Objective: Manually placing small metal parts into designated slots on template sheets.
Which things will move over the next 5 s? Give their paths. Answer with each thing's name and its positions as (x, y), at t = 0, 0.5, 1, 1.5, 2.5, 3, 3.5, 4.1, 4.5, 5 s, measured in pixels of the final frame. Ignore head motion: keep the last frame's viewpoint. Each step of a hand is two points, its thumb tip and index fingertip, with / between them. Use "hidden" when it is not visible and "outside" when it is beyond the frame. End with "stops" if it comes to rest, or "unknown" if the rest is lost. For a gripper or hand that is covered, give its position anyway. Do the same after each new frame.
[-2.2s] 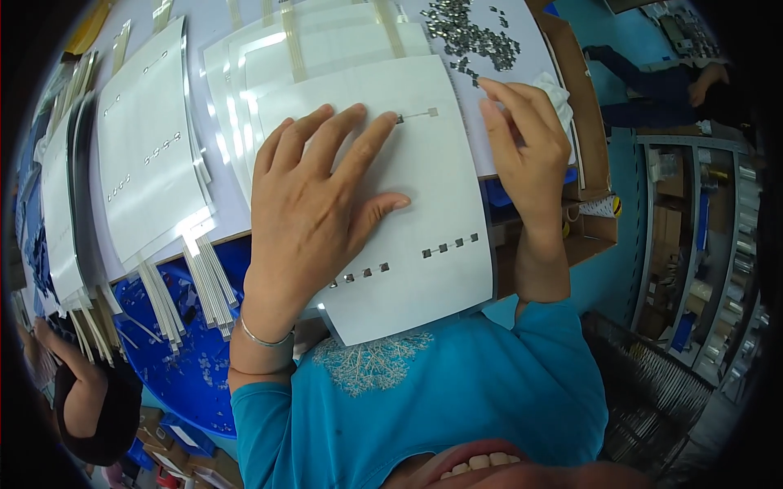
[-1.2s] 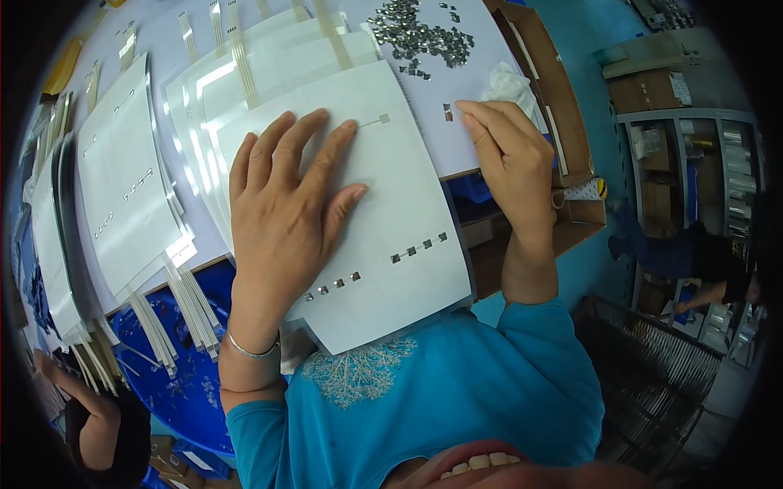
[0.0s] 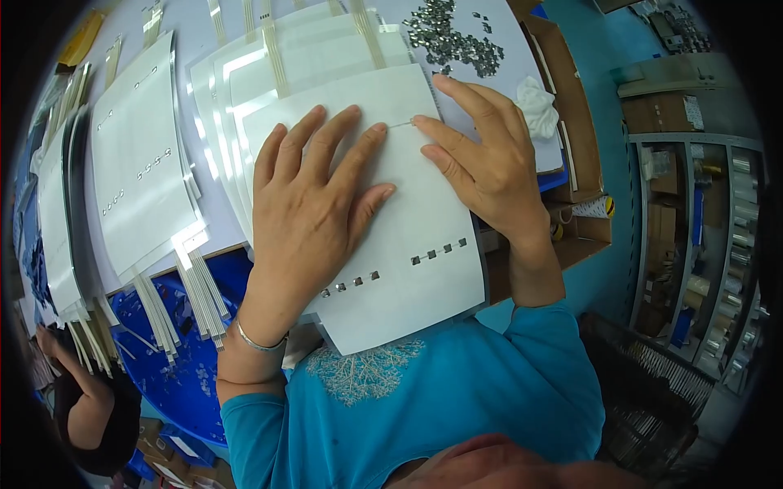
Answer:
small square metal part: (474, 125) (474, 125) (475, 123) (430, 127) (316, 150) stops
left hand: (385, 185)/(378, 127) (362, 178)/(367, 124) (328, 195)/(317, 148) (309, 199)/(296, 158) (324, 199)/(299, 158) (324, 193)/(309, 151) (319, 192)/(307, 148) (319, 189)/(313, 148) (306, 192)/(300, 149) (296, 208)/(295, 167)
right hand: (426, 152)/(420, 117) (486, 137)/(487, 117) (479, 137)/(481, 119) (473, 147)/(475, 118) (420, 135)/(405, 104) (424, 135)/(414, 116) (402, 150)/(397, 125) (457, 141)/(454, 121) (477, 113)/(479, 106) (483, 135)/(484, 119)

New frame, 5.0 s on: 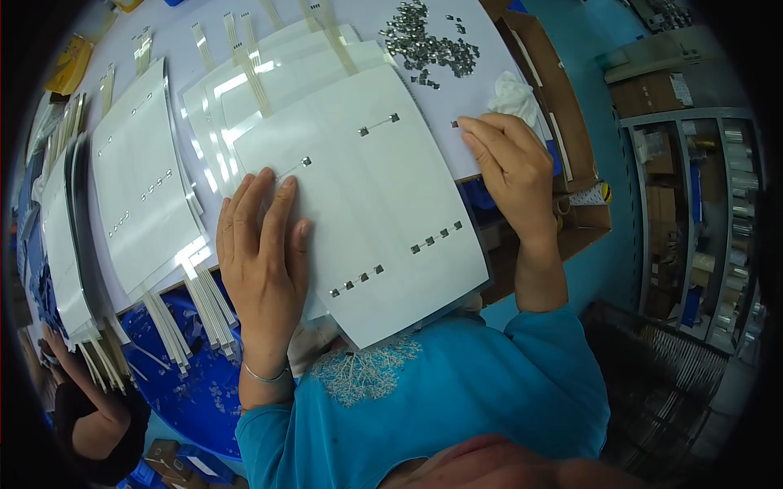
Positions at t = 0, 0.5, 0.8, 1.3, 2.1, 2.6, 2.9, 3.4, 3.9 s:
white template sheet: (361, 202) (361, 202) (361, 202) (361, 202) (371, 218) (257, 250) (110, 186) (128, 175) (128, 175)
small square metal part: (394, 117) (394, 117) (394, 117) (395, 115) (396, 112) (288, 111) (137, 90) (146, 102) (146, 102)
small square metal part: (306, 160) (306, 160) (306, 160) (306, 160) (305, 160) (184, 160) (82, 147) (103, 148) (103, 148)
small square metal part: (455, 123) (382, 133) (288, 175) (287, 175) (275, 179) (150, 182) (69, 164) (93, 159) (93, 159)
left hand: (294, 219)/(289, 180) (304, 235)/(282, 203) (312, 231)/(286, 201) (314, 232)/(283, 196) (285, 260)/(278, 220) (221, 346)/(154, 299) (97, 281)/(71, 247) (129, 281)/(96, 252) (336, 250)/(329, 205)
right hand: (466, 132)/(465, 117) (411, 157)/(388, 133) (335, 188)/(296, 170) (362, 158)/(322, 133) (517, 279)/(515, 289) (461, 330)/(463, 316) (459, 270)/(461, 267) (464, 111)/(462, 95) (409, 69)/(413, 61)

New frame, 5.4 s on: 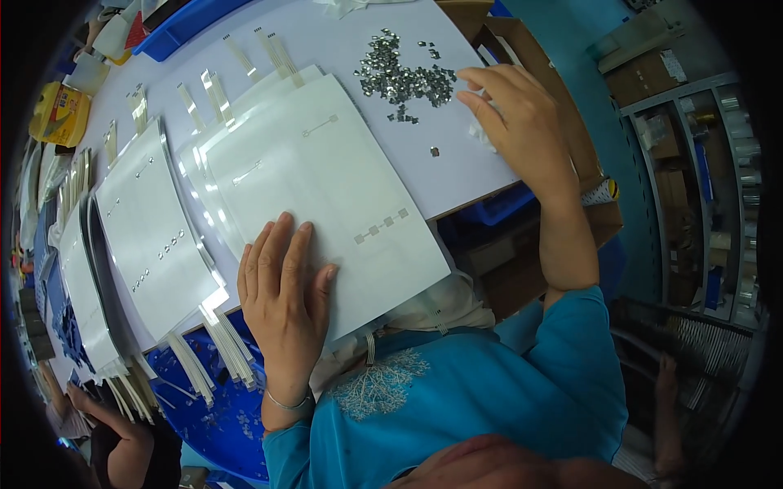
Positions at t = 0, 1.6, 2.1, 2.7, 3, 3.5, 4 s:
pinch of small metal parts: hidden hidden (412, 80) (413, 65) (423, 70) (441, 131) (441, 131)
right hand: (465, 95)/(466, 77) (432, 66)/(402, 64) (416, 81)/(407, 68) (419, 63)/(415, 58) (431, 72)/(425, 67) (469, 125)/(462, 112) (416, 80)/(412, 63)

